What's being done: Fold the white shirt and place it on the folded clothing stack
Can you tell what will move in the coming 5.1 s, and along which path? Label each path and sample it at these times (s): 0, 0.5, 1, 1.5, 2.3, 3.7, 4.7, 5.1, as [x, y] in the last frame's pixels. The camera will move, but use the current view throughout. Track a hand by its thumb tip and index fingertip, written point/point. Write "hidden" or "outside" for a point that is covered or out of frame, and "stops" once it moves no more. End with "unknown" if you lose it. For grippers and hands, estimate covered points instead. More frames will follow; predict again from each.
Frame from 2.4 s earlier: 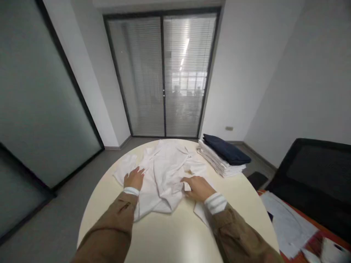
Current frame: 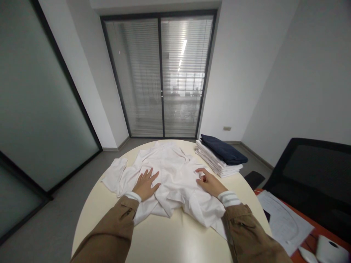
white shirt: [170, 180] [171, 181] [171, 182] [167, 178] [168, 173] [168, 168] stops
left hand: [159, 184]/[158, 173] [159, 184]/[157, 173] [160, 190]/[157, 176] [162, 208]/[162, 181] [166, 206]/[165, 188] [153, 173]/[155, 176] [150, 169]/[152, 165] [147, 168]/[148, 167]
right hand: [198, 182]/[195, 173] [197, 178]/[197, 177] [189, 188]/[191, 171] [192, 176]/[191, 165] [184, 187]/[180, 183] [185, 177]/[184, 175] [174, 188]/[176, 177] [172, 191]/[172, 179]

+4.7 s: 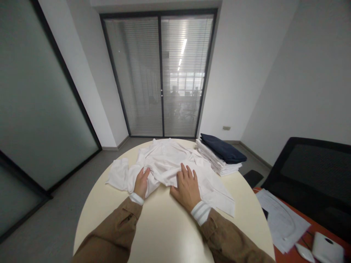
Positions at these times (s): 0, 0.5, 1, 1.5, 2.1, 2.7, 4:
white shirt: [167, 167] [167, 167] [167, 166] [167, 185] [167, 190] [164, 195] [167, 196]
left hand: [150, 167]/[152, 164] [146, 167]/[148, 165] [141, 164]/[144, 163] [153, 186]/[152, 191] [148, 211]/[156, 185] [120, 173]/[116, 171] [159, 185]/[168, 187]
right hand: [173, 187]/[176, 175] [171, 190]/[172, 178] [179, 179]/[180, 182] [168, 237]/[176, 235] [182, 215]/[182, 183] [189, 220]/[184, 184] [179, 183]/[179, 176]

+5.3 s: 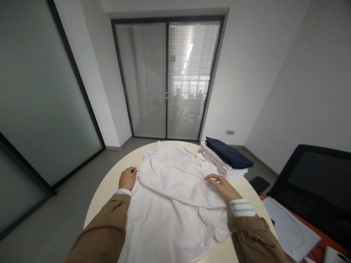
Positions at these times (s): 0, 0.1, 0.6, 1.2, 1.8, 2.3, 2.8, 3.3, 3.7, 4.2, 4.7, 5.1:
white shirt: [173, 199] [173, 199] [172, 200] [165, 196] [161, 192] [162, 192] [162, 194] [163, 195] [167, 195] [172, 198] [174, 202] [172, 205]
left hand: [136, 170]/[137, 169] [135, 169]/[136, 168] [141, 170]/[144, 168] [147, 177]/[154, 175] [138, 166]/[139, 164] [139, 166]/[140, 158] [134, 169]/[140, 163] [132, 168]/[137, 164] [136, 170]/[136, 164] [137, 170]/[143, 164] [160, 196]/[161, 179] [157, 190]/[156, 174]
right hand: [210, 181]/[207, 181] [207, 182]/[206, 183] [204, 201]/[210, 199] [157, 157]/[160, 153] unknown

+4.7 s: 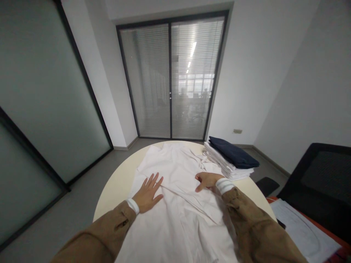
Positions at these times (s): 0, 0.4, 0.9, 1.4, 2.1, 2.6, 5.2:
white shirt: [175, 200] [173, 203] [177, 202] [173, 198] [167, 198] [174, 197] [172, 189]
left hand: [162, 194]/[163, 178] [159, 188]/[158, 173] [177, 195]/[176, 180] [199, 206]/[196, 187] [182, 178]/[182, 171] [176, 172]/[177, 168] [167, 173]/[169, 167]
right hand: [198, 194]/[198, 184] [200, 196]/[193, 181] [198, 191]/[196, 183] [224, 190]/[227, 187] [212, 144]/[213, 143] [184, 176]/[181, 176] unknown

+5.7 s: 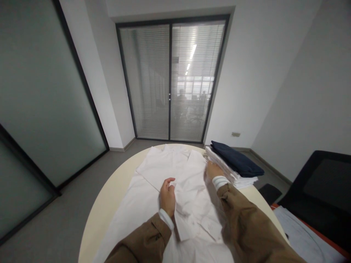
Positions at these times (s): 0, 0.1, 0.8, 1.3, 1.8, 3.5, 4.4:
white shirt: [175, 202] [176, 203] [178, 209] [178, 213] [177, 213] [181, 215] [164, 196]
left hand: [172, 186]/[174, 180] [171, 186]/[174, 180] [175, 187]/[178, 181] [167, 211]/[163, 185] [150, 193]/[150, 193] [184, 184]/[181, 173] [192, 187]/[191, 178]
right hand: [210, 168]/[209, 166] [210, 168]/[209, 165] [211, 183]/[208, 179] [210, 183]/[206, 180] [211, 182]/[207, 179] [208, 213]/[202, 182] [196, 155]/[199, 157]

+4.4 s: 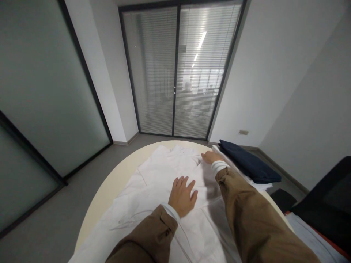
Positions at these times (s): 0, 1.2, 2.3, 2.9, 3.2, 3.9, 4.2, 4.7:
white shirt: [166, 199] [180, 204] [175, 206] [175, 208] [176, 210] stops
left hand: [197, 192]/[196, 182] [179, 182]/[177, 174] [167, 177]/[166, 171] [170, 179]/[168, 172] [171, 179]/[169, 172] [169, 180]/[169, 174] [166, 183]/[164, 179] [165, 183]/[160, 180]
right hand: [202, 155]/[205, 157] [208, 161]/[207, 160] [211, 174]/[215, 178] [217, 185]/[215, 180] [219, 188]/[216, 184] [223, 188]/[219, 186] [215, 187]/[208, 181] [204, 192]/[200, 179]

